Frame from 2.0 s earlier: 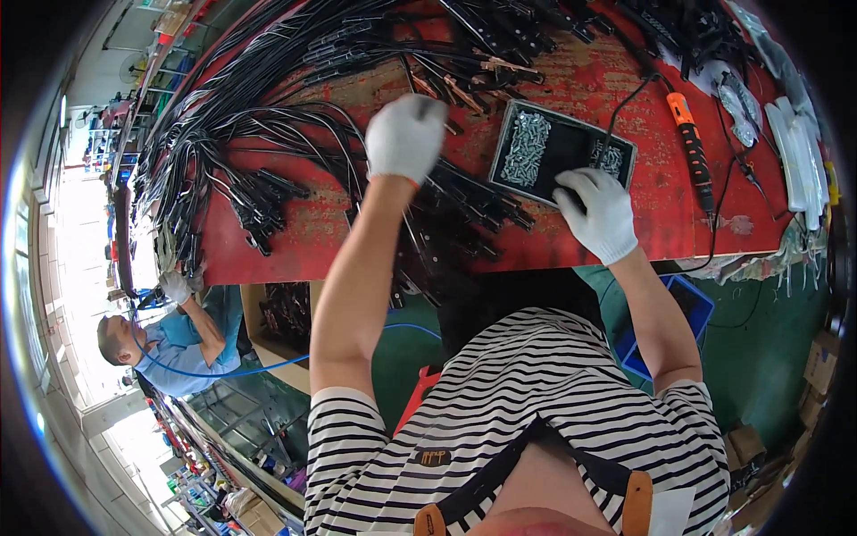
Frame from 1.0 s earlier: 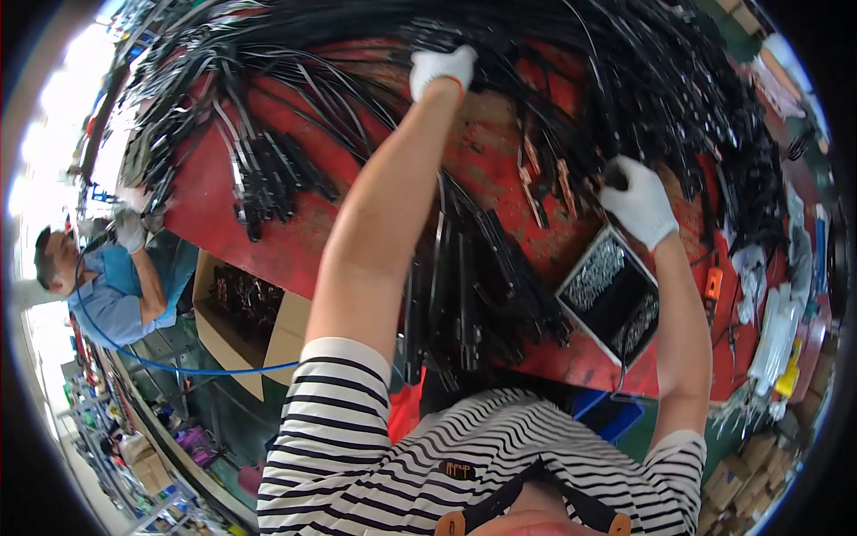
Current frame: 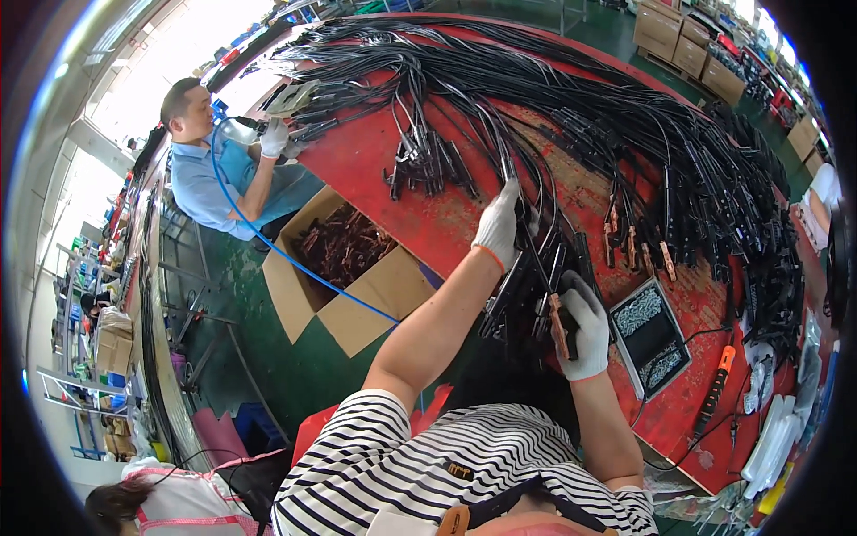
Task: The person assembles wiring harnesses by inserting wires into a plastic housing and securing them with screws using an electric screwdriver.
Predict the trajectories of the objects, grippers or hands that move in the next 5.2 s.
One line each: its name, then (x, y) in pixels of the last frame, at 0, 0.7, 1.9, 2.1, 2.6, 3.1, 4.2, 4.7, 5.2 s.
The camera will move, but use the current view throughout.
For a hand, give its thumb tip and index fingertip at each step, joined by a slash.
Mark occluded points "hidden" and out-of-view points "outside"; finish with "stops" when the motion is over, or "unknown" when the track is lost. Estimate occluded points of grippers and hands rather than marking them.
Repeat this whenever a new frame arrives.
black plastic handle housing: (512, 198) (545, 247) (563, 263) (564, 253) (549, 256) (572, 263) (579, 270) (581, 255) (580, 262)
black cable with copper clamp: (557, 326) (545, 324) (542, 321) (536, 326) (523, 337) (534, 330) (530, 334) (547, 322) (545, 330)
small silver screw: hidden hidden hidden hidden hidden hidden hidden (600, 292) (562, 287)
left hand: (514, 183)/(523, 200) (534, 247)/(545, 266) (545, 263)/(560, 271) (550, 260)/(557, 266) (549, 253)/(542, 256) (533, 302)/(539, 326) (538, 297)/(543, 306) (556, 308)/(555, 319) (553, 317)/(550, 329)
right hand: (572, 293)/(561, 277) (570, 290)/(566, 276) (573, 273)/(573, 258) (569, 282)/(571, 267) (549, 293)/(538, 288) (551, 298)/(546, 279) (623, 324)/(629, 328) (607, 295)/(600, 290) (563, 295)/(562, 288)

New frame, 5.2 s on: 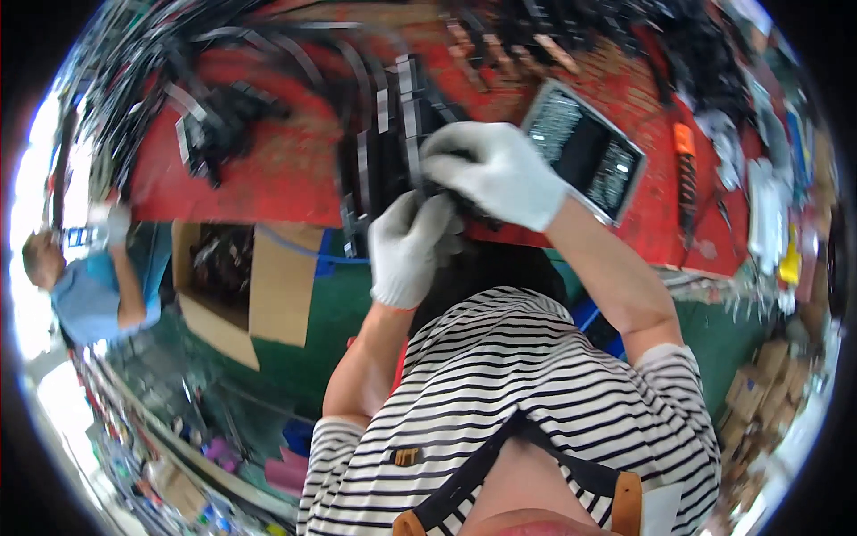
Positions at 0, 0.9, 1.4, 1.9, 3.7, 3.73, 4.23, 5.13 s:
black cable with copper clamp: (435, 221) (433, 232) (422, 228) (417, 231) (420, 231) (419, 232) (416, 232) (437, 232)
left hand: (436, 198)/(444, 212) (436, 195)/(443, 207) (415, 190)/(428, 198) (410, 187)/(425, 194) (418, 196)/(428, 204) (418, 196)/(428, 204) (425, 193)/(430, 207) (447, 202)/(453, 215)
right hand: (430, 168)/(426, 158) (427, 166)/(432, 159) (525, 149)/(537, 131) (606, 168)/(610, 162) (607, 168)/(603, 152) (607, 169)/(603, 153) (616, 153)/(616, 145) (443, 200)/(441, 183)

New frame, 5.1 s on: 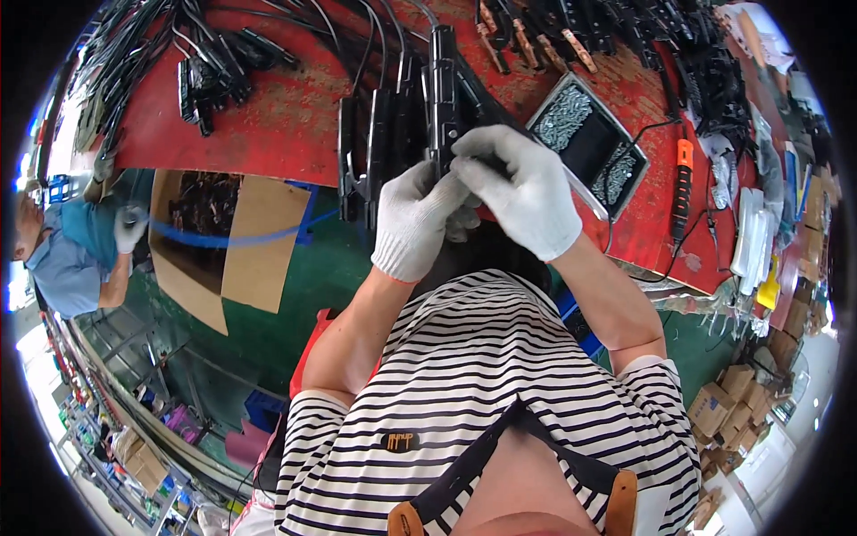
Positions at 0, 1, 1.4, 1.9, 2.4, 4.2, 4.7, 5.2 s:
orange and black electric screwdriver: (683, 186) (683, 186) (691, 185) (726, 175) (701, 167) (615, 108) (592, 86) (611, 90)
black plastic handle housing: (443, 96) (425, 96) (423, 87) (423, 90) (446, 93) (450, 85) (449, 96) (455, 94)
black cable with copper clamp: (447, 201) (419, 199) (418, 188) (418, 189) (454, 198) (448, 184) (448, 192) (451, 191)
small silver screw: (454, 158) hidden hidden hidden (460, 160) (449, 130) stops
left hand: (463, 172)/(465, 187) (457, 173)/(458, 184) (440, 159)/(447, 169) (447, 157)/(452, 170) (480, 164)/(481, 178) (447, 141)/(464, 171) (457, 152)/(460, 183) (464, 152)/(463, 181)
right hand: (462, 168)/(461, 151) (454, 166)/(451, 144) (682, 169)/(702, 170) (705, 174)/(722, 177) (769, 185)/(763, 107) (681, 119)/(626, 31) (634, 82)/(574, 22) (633, 40)/(580, 4)

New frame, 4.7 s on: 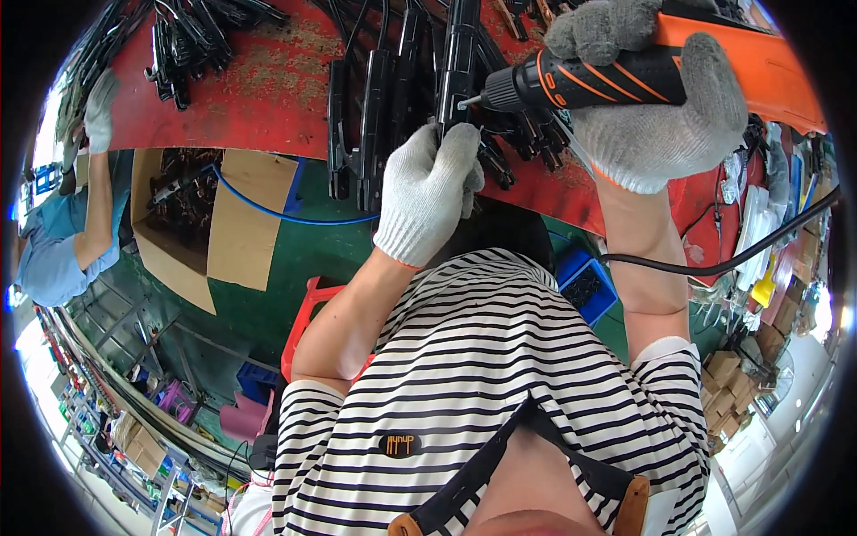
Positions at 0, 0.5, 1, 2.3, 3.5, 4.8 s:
orange and black electric screwdriver: (649, 76) (653, 75) (596, 48) (700, 165) (700, 183) (700, 183)
black plastic handle housing: (459, 60) (466, 59) (455, 68) (434, 95) (434, 95) hidden
black cable with copper clamp: (453, 167) (457, 166) (452, 171) (435, 180) (435, 180) hidden
black cable with copper clamp: hidden hidden hidden (520, 3) (534, 24) (440, 106)
left hand: (470, 126)/(470, 160) (478, 127)/(474, 159) (464, 133)/(464, 164) outside outside outside/(423, 11)
right hand: (702, 85)/outside (689, 32)/outside (678, 67)/outside (688, 163)/(705, 166) (562, 86)/(538, 54) (485, 71)/(457, 60)

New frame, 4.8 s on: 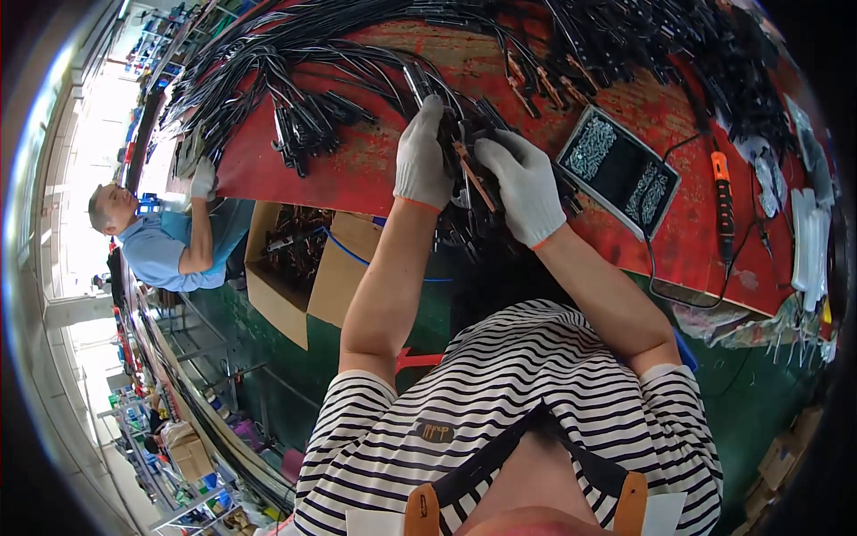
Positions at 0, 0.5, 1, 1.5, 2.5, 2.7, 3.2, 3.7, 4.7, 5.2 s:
black plastic handle housing: (424, 96) (458, 116) (452, 105) (446, 100) (451, 125) (437, 113) (451, 114) (463, 109) (460, 112) (457, 120)
black cable with copper clamp: (473, 174) (488, 197) (477, 201) (474, 205) (473, 220) (459, 212) (455, 205) (465, 204) (467, 207) (483, 213)
left hand: (430, 100)/(448, 111) (472, 130)/(484, 135) (462, 124)/(475, 125) (469, 121)/(471, 122) (466, 185)/(493, 204) (457, 181)/(479, 192) (455, 177)/(470, 187) (466, 178)/(475, 184) (472, 175)/(480, 182) (483, 179)/(491, 191)
right hand: (483, 143)/(471, 140) (496, 120)/(485, 116) (494, 125)/(496, 106) (488, 126)/(484, 107) (464, 157)/(455, 155) (445, 162)/(449, 149) (591, 152)/(596, 147) (583, 156)/(590, 156) (565, 130)/(566, 133) (492, 146)/(493, 134)

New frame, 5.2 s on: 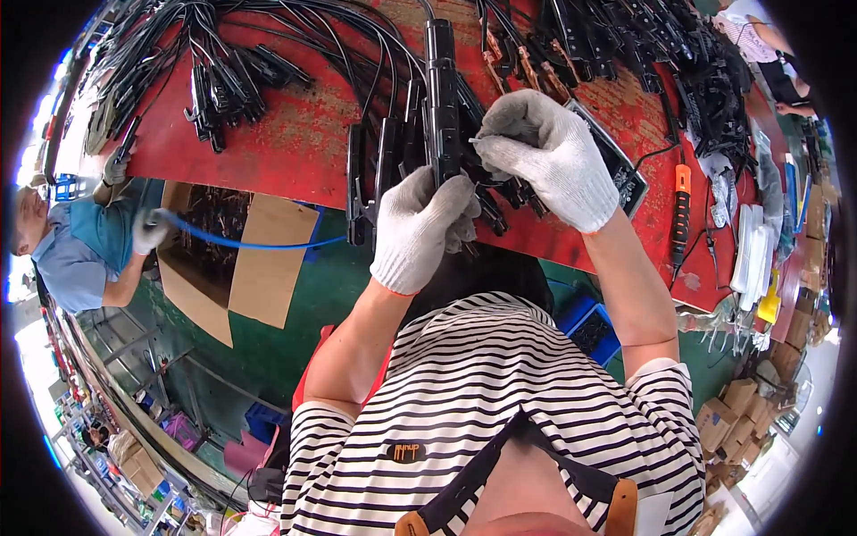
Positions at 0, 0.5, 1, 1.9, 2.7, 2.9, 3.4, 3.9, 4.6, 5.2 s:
orange and black electric screwdriver: (682, 209) (682, 209) (682, 209) (682, 209) (682, 209) (682, 209) (682, 209) (682, 209) (692, 216) (749, 200)
black plastic handle housing: (443, 100) (437, 96) (439, 105) (452, 98) (453, 97) (451, 102) (454, 106) (443, 99) (467, 93) (451, 109)
black cable with copper clamp: (451, 214) (440, 212) (435, 214) (445, 206) (460, 209) (458, 214) (458, 220) (445, 204) (467, 204) (460, 215)
small silver screw: (473, 141) (441, 146) (442, 142) (445, 136) (456, 133) (457, 136) hidden hidden hidden (454, 135)
small silver screw: hidden hidden hidden hidden hidden (477, 168) (460, 185) hidden hidden (456, 171)
left hand: (463, 179)/(466, 190) (456, 188)/(459, 200) (430, 180)/(447, 180) (453, 173)/(459, 179) (471, 175)/(473, 179) (472, 180)/(474, 185) (476, 189)/(473, 200) (456, 179)/(460, 186) (467, 175)/(472, 178) (471, 180)/(474, 180)
right hand: (486, 143)/(485, 125) (446, 149)/(453, 137) (622, 163)/(623, 153) (598, 223)/(601, 218) (519, 164)/(518, 156) (490, 173)/(480, 156) (466, 184)/(474, 149) (446, 186)/(452, 166) (677, 204)/(703, 201) (751, 197)/(744, 181)

